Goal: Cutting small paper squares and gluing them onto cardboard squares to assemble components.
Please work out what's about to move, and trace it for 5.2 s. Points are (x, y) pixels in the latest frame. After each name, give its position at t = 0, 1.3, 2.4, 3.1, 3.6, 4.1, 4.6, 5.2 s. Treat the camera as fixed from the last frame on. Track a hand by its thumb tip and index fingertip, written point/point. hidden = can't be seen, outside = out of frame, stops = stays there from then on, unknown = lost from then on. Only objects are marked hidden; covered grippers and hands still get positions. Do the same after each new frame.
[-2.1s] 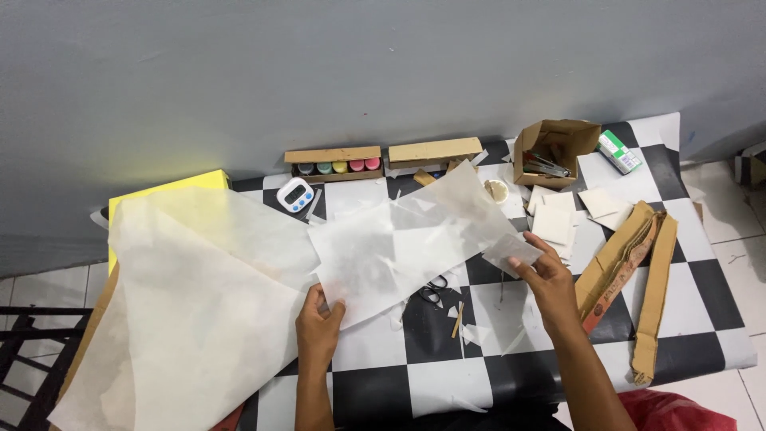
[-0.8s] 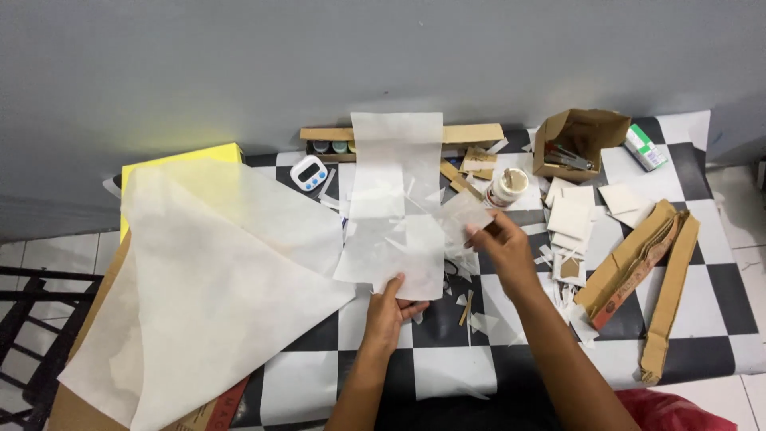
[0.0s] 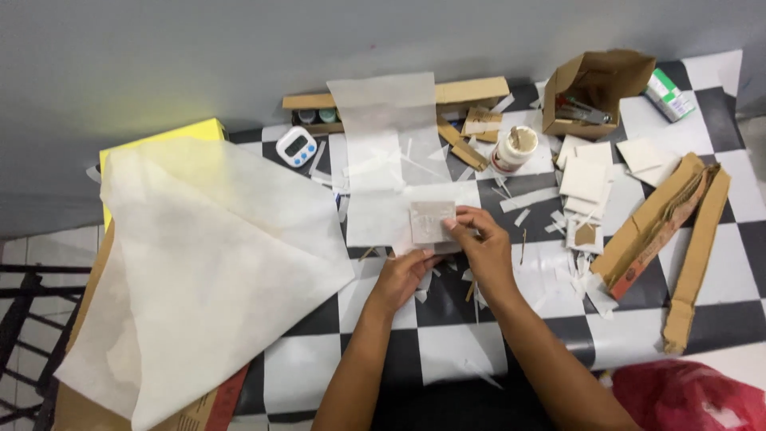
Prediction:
left hand: (433, 246)/(438, 229) (412, 237)/(420, 222) (437, 238)/(420, 221) (410, 218)/(430, 208) (435, 229)/(432, 238) (432, 240)/(425, 230) (418, 236)/(423, 225) (365, 214)/(415, 205)
right hand: (445, 221)/(449, 225) (447, 232)/(450, 202) (451, 220)/(456, 195) stops

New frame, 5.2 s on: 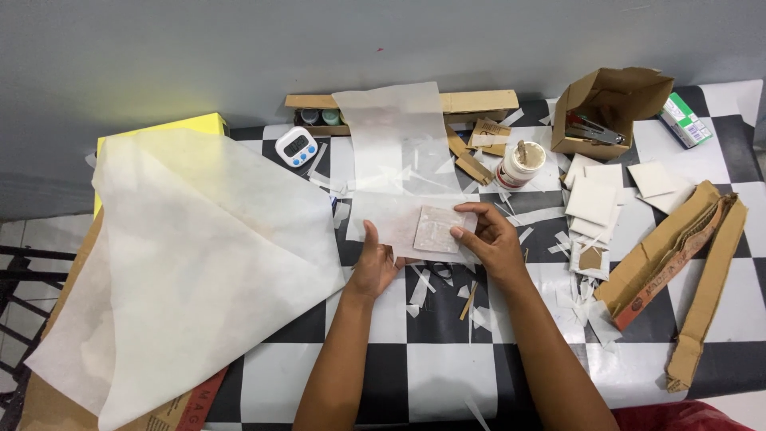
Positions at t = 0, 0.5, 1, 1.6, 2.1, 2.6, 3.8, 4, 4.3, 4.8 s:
small cardboard square, papered on one side: (438, 230) (436, 233) (439, 232) (443, 225) (419, 225) (418, 226) (400, 221) (399, 221) (390, 218) (385, 216)
black-handled scissors: (442, 271) (442, 271) (442, 271) (442, 271) (442, 271) (442, 271) (442, 271) (442, 271) (442, 271) (427, 261)
left hand: (362, 216)/(413, 210) (416, 249)/(412, 230) (426, 255)/(416, 238) (394, 229)/(426, 214) (427, 229)/(412, 204) (422, 229)/(418, 207) (399, 223)/(398, 204) (398, 222)/(398, 205) (388, 218)/(384, 202) (384, 216)/(380, 198)
right hand: (455, 232)/(458, 208) (474, 221)/(468, 204) (456, 231)/(462, 203) (463, 224)/(472, 202) (439, 230)/(449, 212) (441, 231)/(450, 216) (468, 226)/(464, 191) (467, 226)/(464, 189) (450, 231)/(457, 220) (439, 270)/(438, 259)

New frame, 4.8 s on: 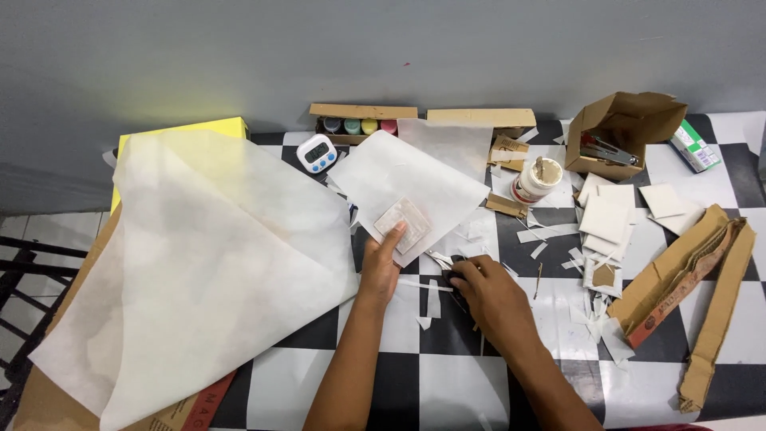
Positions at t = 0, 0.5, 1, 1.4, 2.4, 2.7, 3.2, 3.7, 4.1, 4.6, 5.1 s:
black-handled scissors: (452, 268) (478, 282) (490, 283) (472, 276) (464, 263) (463, 262) (461, 257) (459, 254) (454, 251) (450, 248) (449, 247)
right hand: (456, 280)/(454, 270) (485, 300)/(484, 280) (499, 316)/(492, 285) (483, 294)/(474, 268) (478, 281)/(469, 257) (478, 282)/(470, 257) (476, 279)/(469, 253) (473, 275)/(467, 249) (471, 273)/(466, 248) (465, 269)/(461, 244) (464, 266)/(460, 242)

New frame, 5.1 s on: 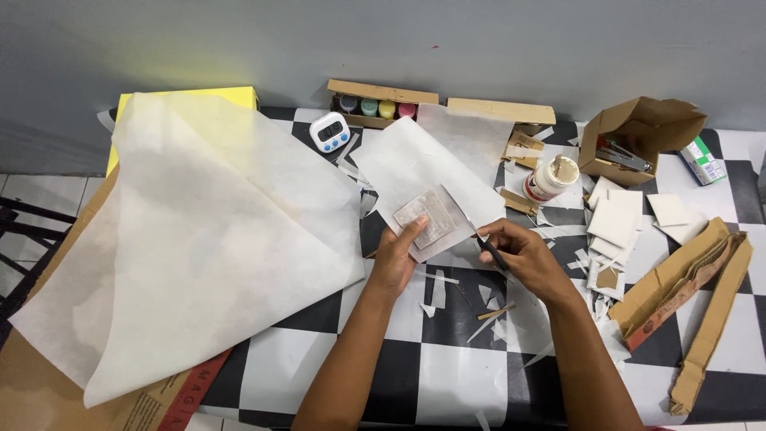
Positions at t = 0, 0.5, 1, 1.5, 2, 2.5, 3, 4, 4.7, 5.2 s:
small cardboard square, papered on one side: (424, 219) (425, 220) (427, 220) (427, 219) (427, 220) (429, 221) (419, 223) (429, 249) stops
black-handled scissors: (479, 236) (479, 233) (479, 230) (478, 228) (479, 229) (479, 227) (508, 246) (514, 211) (507, 199) (506, 197)
left hand: (424, 218)/(423, 203) (425, 220)/(425, 205) (425, 219)/(426, 205) (426, 220)/(427, 205) (427, 218)/(426, 202) (428, 221)/(429, 206) (417, 221)/(419, 206) (430, 247)/(445, 231) stops
right hand: (479, 259)/(476, 234) (478, 255)/(476, 232) (479, 251)/(477, 227) (479, 248)/(477, 225) (479, 249)/(477, 224) (477, 247)/(475, 221) (518, 281)/(508, 251) (536, 239)/(512, 224) (532, 221)/(507, 204) (533, 218)/(515, 202)

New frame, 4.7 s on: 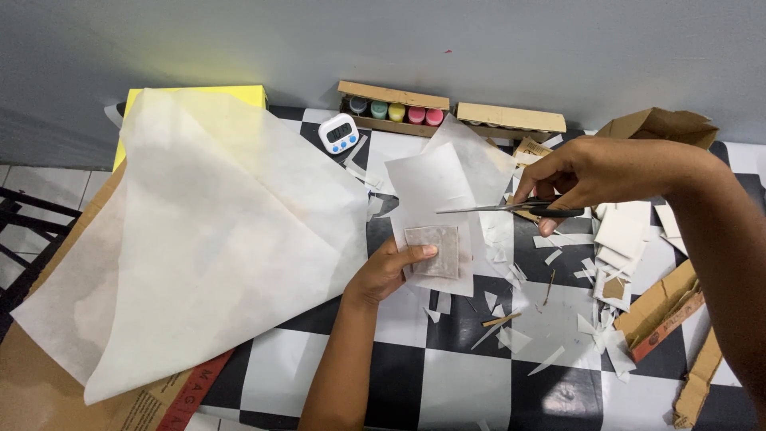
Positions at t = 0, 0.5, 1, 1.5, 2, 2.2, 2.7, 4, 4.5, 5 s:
small cardboard square, papered on one side: (432, 251) (433, 252) (433, 253) (433, 253) (434, 254) (431, 252) (432, 252) (436, 251) (436, 223) (461, 211)
black-handled scissors: (515, 207) (506, 204) (490, 201) (471, 200) (454, 200) (441, 199) (418, 205) (377, 209) (521, 201) (597, 190)
small translucent paper square: hidden hidden hidden hidden hidden hidden hidden (436, 252) (436, 223) (460, 210)
left hand: (434, 252)/(452, 239) (433, 251)/(448, 239) (434, 251)/(447, 236) (433, 252)/(449, 236) (434, 253)/(451, 237) (431, 251)/(448, 236) (431, 250)/(448, 235) (434, 249)/(449, 236) (439, 222)/(439, 206) (454, 195)/(461, 196)
right hand: (540, 230)/(515, 212) (541, 227)/(522, 210) (531, 226)/(508, 207) (519, 228)/(496, 210) (510, 230)/(488, 211) (505, 230)/(483, 210) (495, 230)/(473, 212) (478, 226)/(448, 195) (458, 236)/(471, 203) (483, 218)/(499, 200)

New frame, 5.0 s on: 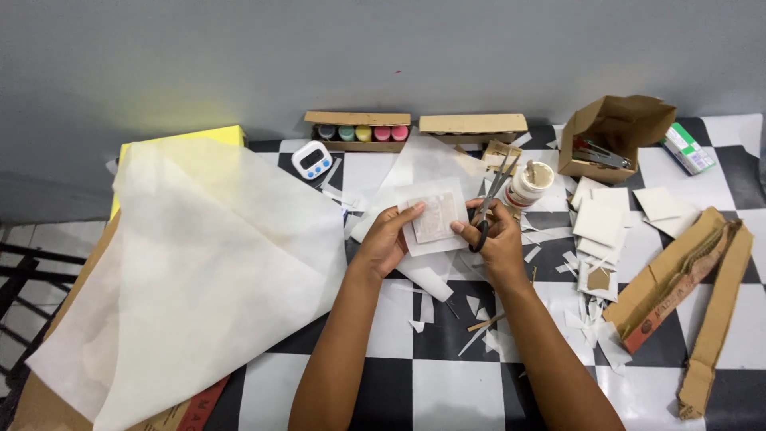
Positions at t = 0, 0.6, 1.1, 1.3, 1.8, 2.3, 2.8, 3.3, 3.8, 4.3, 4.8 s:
small cardboard square, papered on one side: (433, 218) (453, 200) (415, 205) (396, 200) (421, 217) (439, 219) (480, 207) (436, 220) (435, 224) (439, 221) (429, 216)
black-handled scissors: (490, 204) (487, 206) (445, 197) (440, 193) (453, 207) stops
small translucent paper square: (432, 217) (448, 202) (412, 205) (395, 201) (421, 222) (436, 214) (410, 204) (434, 216) (432, 218) (436, 218) (428, 212)
left hand: (423, 203)/(433, 203) (436, 212)/(438, 189) (410, 200)/(401, 187) (397, 195)/(382, 179) (412, 203)/(412, 196) (421, 214)/(426, 222) (404, 195)/(408, 199) (404, 196)/(425, 199) (433, 217)/(434, 206) (416, 211)/(432, 202) (421, 224)/(422, 201)
right hand: (455, 224)/(470, 203) (471, 220)/(484, 210) (452, 232)/(458, 208) (447, 230)/(466, 203) (468, 240)/(463, 226) (458, 236)/(456, 229) (488, 218)/(497, 207) (448, 230)/(460, 214) (451, 229)/(464, 204) (454, 227)/(470, 206) (495, 206)/(481, 201)

